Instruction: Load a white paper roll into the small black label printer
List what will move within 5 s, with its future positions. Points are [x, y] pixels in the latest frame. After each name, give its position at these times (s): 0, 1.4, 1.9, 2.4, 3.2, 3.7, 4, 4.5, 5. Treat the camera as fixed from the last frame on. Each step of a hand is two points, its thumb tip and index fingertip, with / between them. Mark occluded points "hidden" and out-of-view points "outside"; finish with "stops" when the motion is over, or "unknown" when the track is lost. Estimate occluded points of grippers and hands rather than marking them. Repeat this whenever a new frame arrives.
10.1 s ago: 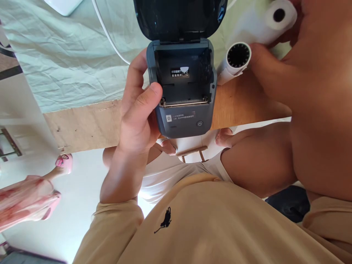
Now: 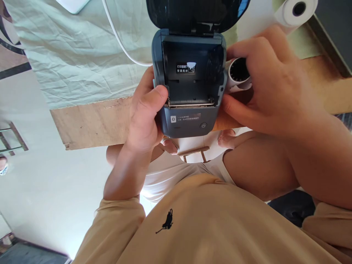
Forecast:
thin white paper roll with wide black core: [237, 75] hidden [196, 93] [196, 111] hidden hidden hidden hidden hidden

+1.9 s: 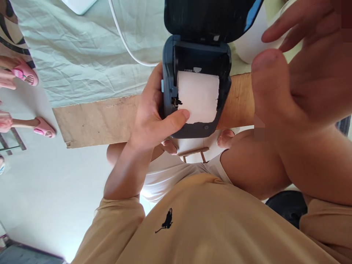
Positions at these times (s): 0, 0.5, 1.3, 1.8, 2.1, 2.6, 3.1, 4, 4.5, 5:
thin white paper roll with wide black core: [198, 91] [198, 108] hidden hidden hidden hidden hidden hidden hidden hidden
left hand: [188, 110]/[182, 72] [190, 107]/[183, 72] [202, 101]/[184, 74] [201, 99]/[183, 77] [205, 97]/[182, 78] [200, 91]/[184, 78] [202, 96]/[182, 78] unknown

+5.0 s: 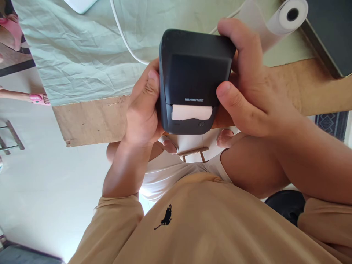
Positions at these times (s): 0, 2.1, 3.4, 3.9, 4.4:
thin white paper roll with wide black core: hidden [307, 48] [242, 70] stops
thick white paper roll with narrow core: [286, 21] [286, 21] [286, 36] [286, 33] [277, 38]
left hand: [150, 22]/[179, 76] [205, 68]/[188, 72] [197, 68]/[191, 69] [206, 65]/[194, 71] [201, 67]/[191, 70]

